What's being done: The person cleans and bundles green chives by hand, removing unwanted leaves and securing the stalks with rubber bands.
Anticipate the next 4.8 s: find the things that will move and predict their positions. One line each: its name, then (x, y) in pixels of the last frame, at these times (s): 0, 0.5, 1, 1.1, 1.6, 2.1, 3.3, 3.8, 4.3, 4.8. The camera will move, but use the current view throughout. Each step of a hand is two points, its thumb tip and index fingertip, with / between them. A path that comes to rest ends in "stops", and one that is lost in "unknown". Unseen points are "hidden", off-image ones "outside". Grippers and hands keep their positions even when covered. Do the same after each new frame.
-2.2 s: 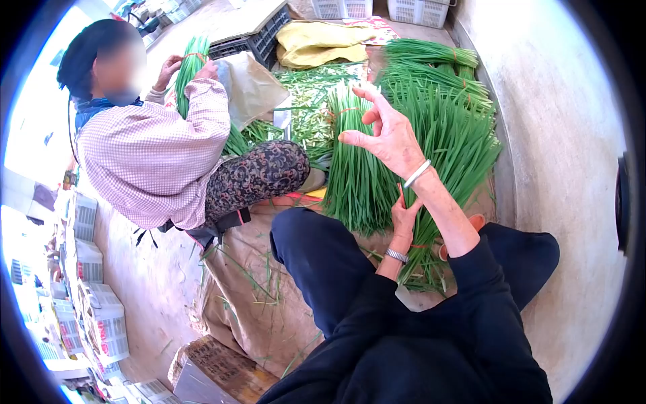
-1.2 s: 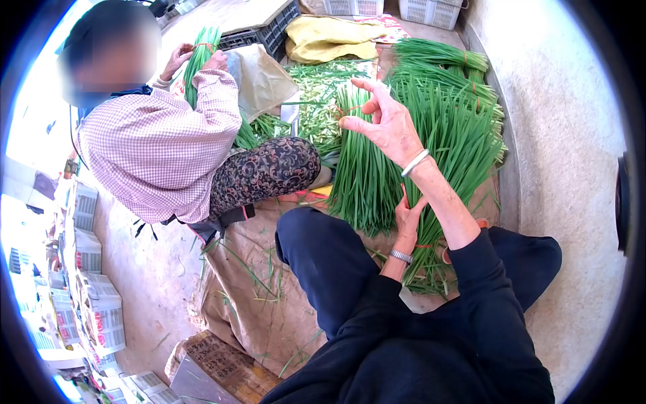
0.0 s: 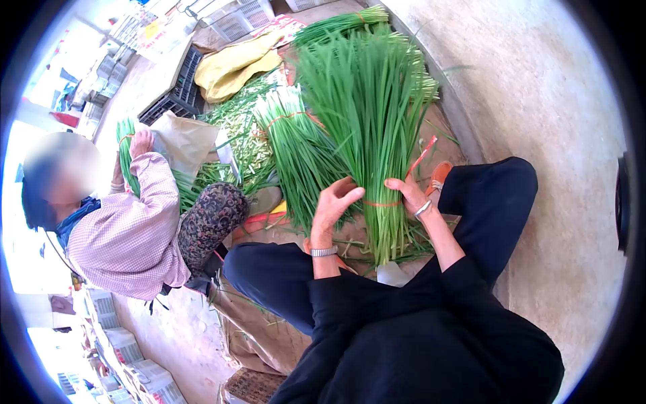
chive bundle tied with orange band: (378, 146) (338, 148) (355, 155) (356, 155) (366, 155) (365, 153) (373, 155) (367, 143) (365, 156) (370, 160)
left hand: (360, 187)/(353, 178) (341, 184)/(330, 170) (343, 185)/(333, 172) (345, 185)/(336, 172) (343, 181)/(343, 169) (364, 181)/(345, 165) (366, 178)/(348, 162) (363, 169)/(343, 149) (363, 177)/(344, 156) (369, 185)/(353, 166)
right hand: (390, 178)/(381, 164) (344, 165)/(360, 130) (375, 150)/(380, 138) (379, 147)/(383, 137) (388, 151)/(388, 141) (379, 149)/(377, 137) (396, 72)/(393, 74) (343, 86)/(342, 70) (335, 109)/(339, 102) (363, 97)/(363, 93)

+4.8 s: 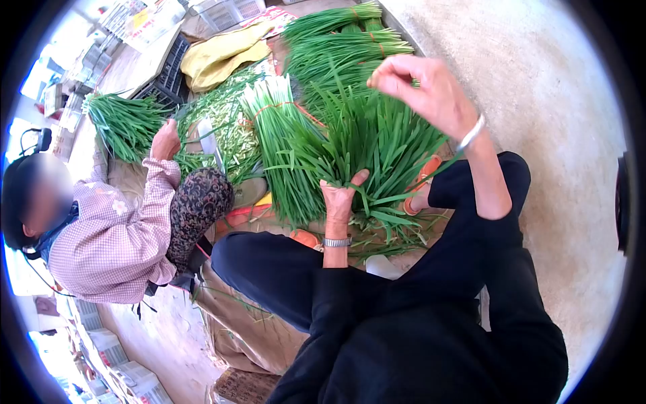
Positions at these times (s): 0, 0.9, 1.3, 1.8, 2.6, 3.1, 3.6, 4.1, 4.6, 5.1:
chive bundle tied with orange band: (368, 149) (376, 183) (370, 156) (378, 158) (370, 160) (366, 155) (341, 155) (358, 181) (360, 206) (366, 195)
left hand: (367, 175)/(350, 155) (371, 175)/(350, 151) (371, 180)/(359, 168) (374, 179)/(359, 163) (365, 168)/(355, 155) (364, 172)/(355, 158) (333, 174)/(317, 160) (308, 197)/(310, 180) (324, 223)/(314, 201) (327, 218)/(319, 207)
right hand: (377, 81)/(375, 78) (340, 156)/(346, 147) (377, 77)/(370, 76) (365, 109)/(368, 101) (343, 170)/(338, 158) (330, 162)/(334, 159) (421, 155)/(433, 135) (394, 165)/(397, 153) (402, 188)/(404, 172) (402, 184)/(406, 169)

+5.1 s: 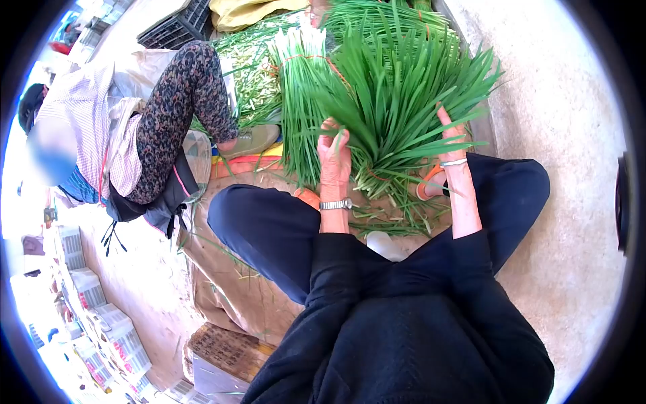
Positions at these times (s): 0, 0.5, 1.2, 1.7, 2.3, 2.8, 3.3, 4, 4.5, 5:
chive bundle tied with orange band: (394, 116) (399, 99) (388, 86) (367, 105) (367, 118) (366, 104) (357, 86) (358, 89) (348, 66) (442, 89)
left hand: (342, 130)/(333, 117) (368, 132)/(346, 104) (373, 115)/(355, 99) (349, 140)/(351, 123) (354, 144)/(349, 124) (357, 122)/(349, 113) (352, 104)/(345, 94) (349, 116)/(337, 98) (340, 95)/(330, 85) (421, 58)/(417, 47)
right hand: (438, 106)/(442, 94) (436, 96)/(439, 87) (430, 73)/(421, 70) (486, 49)/(475, 35) (438, 41)/(431, 31) (419, 44)/(422, 36) (396, 13)/(412, 20) outside (455, 118)/(431, 133) (396, 79)/(368, 97)

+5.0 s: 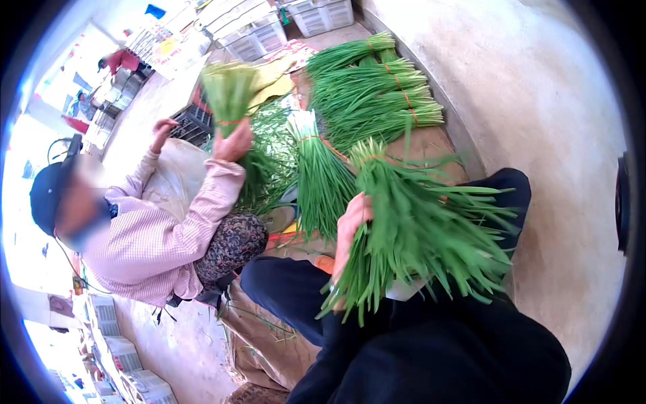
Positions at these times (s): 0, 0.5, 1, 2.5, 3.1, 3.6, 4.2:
chive bundle tied with orange band: (409, 217) (380, 147) (347, 182) (288, 209) (297, 204) (305, 211) (304, 204)
left hand: (385, 228)/(384, 213) (304, 260)/(298, 238) (317, 213)/(284, 184) (292, 203)/(276, 187) (293, 198)/(275, 184) (304, 197)/(287, 181) (304, 196)/(291, 180)
right hand: (378, 203)/(361, 215) (386, 156)/(392, 118) (373, 204)/(357, 153) (269, 176)/(271, 169) (433, 3)/outside (279, 171)/(269, 163) (263, 168)/(259, 166)

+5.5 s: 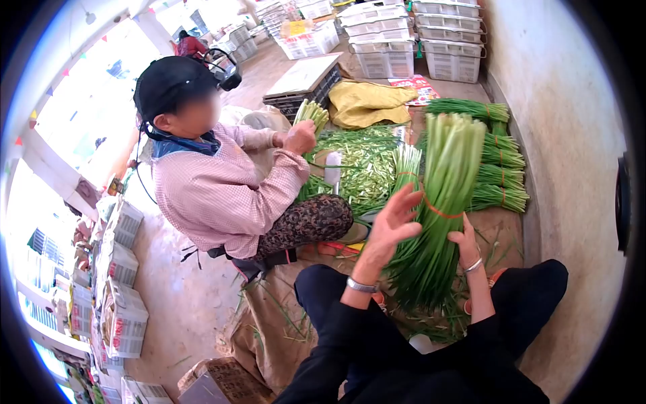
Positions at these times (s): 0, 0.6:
chive bundle tied with orange band: (436, 217) (426, 235)
left hand: (416, 223)/(401, 182) (414, 216)/(422, 199)
right hand: (449, 234)/(450, 203) (441, 241)/(427, 228)

